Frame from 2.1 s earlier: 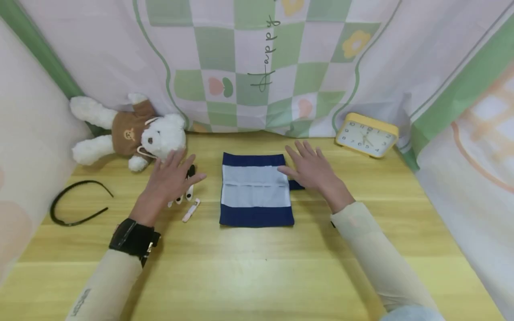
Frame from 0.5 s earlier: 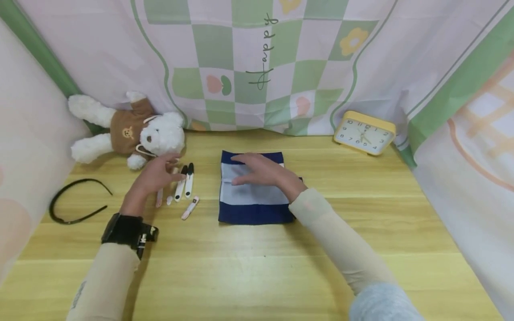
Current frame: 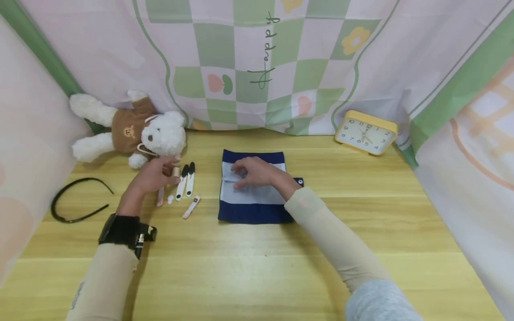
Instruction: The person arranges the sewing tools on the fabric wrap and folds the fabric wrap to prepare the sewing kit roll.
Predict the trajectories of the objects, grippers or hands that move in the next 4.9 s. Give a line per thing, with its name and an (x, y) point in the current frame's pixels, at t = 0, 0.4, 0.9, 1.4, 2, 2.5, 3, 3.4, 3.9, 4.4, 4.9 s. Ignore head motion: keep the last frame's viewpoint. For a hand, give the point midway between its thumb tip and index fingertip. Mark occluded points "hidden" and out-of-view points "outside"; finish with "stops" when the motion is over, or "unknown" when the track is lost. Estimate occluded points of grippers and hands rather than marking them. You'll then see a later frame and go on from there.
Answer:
small beige thread spool: (176, 171) (176, 168) (186, 165) (193, 166) (205, 164) (213, 162) (224, 163) (230, 166) (231, 169) (230, 169) (230, 173)
left hand: (190, 170) (189, 169) (198, 167) (207, 167) (218, 166) (226, 162) (235, 163) (239, 166) (240, 170) (242, 169) (243, 174)

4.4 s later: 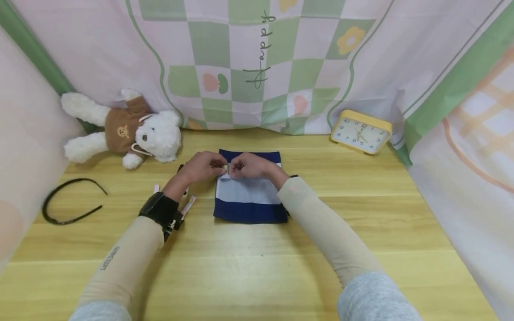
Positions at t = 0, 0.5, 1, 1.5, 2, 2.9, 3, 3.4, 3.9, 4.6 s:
small beige thread spool: (226, 169) (226, 173) (226, 175) (227, 178) stops
left hand: (238, 169) (239, 174) (239, 177) (240, 181) (240, 176) (205, 163) (203, 163) (192, 168) stops
right hand: (242, 176) (244, 175) (243, 176) (244, 177) (242, 174) (254, 172) (254, 172) (255, 175) (257, 180) (256, 181)

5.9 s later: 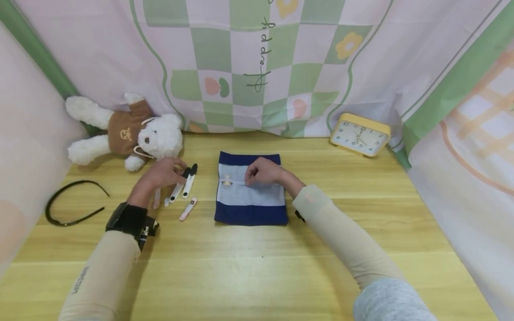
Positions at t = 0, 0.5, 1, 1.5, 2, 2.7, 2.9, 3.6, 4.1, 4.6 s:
white thread snips with black cap: (179, 185) (178, 187) (175, 186) (179, 179) (192, 166) (209, 161) (213, 158) (223, 157) (229, 156) (234, 162)
left hand: (197, 175) (198, 175) (196, 173) (198, 164) (208, 151) (224, 145) (228, 142) (234, 142) (238, 141) (242, 148)

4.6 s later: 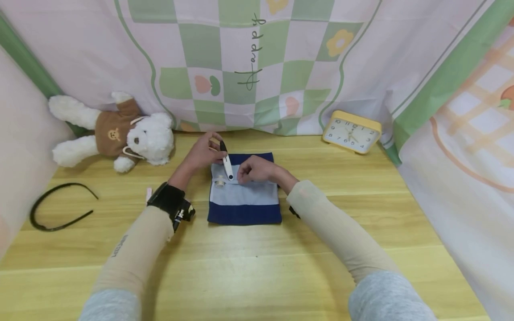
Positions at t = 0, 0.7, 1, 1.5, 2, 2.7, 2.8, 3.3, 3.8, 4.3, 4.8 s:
white thread snips with black cap: (226, 161) (231, 168) (232, 173) (233, 179) (234, 183) stops
left hand: (235, 147) (241, 154) (242, 158) (243, 165) (244, 169) (244, 172) (244, 173) (243, 170) (230, 162) (210, 159) (197, 159)
right hand: (250, 181) (250, 182) (250, 182) (250, 181) (251, 181) (251, 182) (251, 182) (250, 181) (255, 178) (261, 181) (262, 183)

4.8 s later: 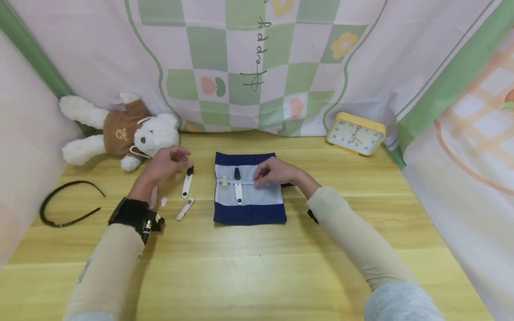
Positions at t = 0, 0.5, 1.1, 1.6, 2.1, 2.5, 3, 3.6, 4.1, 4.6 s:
white thread snips with black cap: (187, 182) (187, 182) (190, 181) (190, 182) (192, 182) (193, 181) (199, 173) (210, 166) (217, 164) (225, 162)
left hand: (202, 159) (200, 165) (205, 168) (207, 170) (210, 171) (212, 168) (216, 159) (224, 149) (230, 148) (237, 146)

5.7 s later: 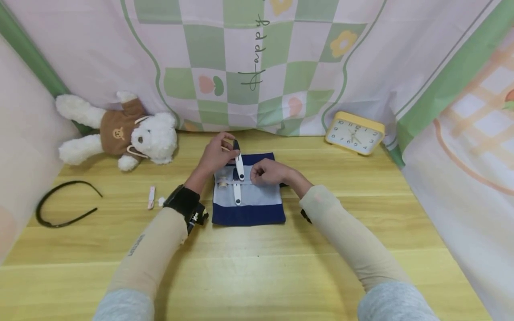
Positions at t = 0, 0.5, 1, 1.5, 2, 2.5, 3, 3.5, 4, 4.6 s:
white thread snips with black cap: (239, 160) (243, 161) (245, 168) (246, 171) (247, 176) (248, 181) (248, 184) stops
left hand: (248, 145) (251, 146) (255, 153) (255, 157) (257, 163) (258, 169) (258, 172) (254, 173) (254, 173) (243, 165)

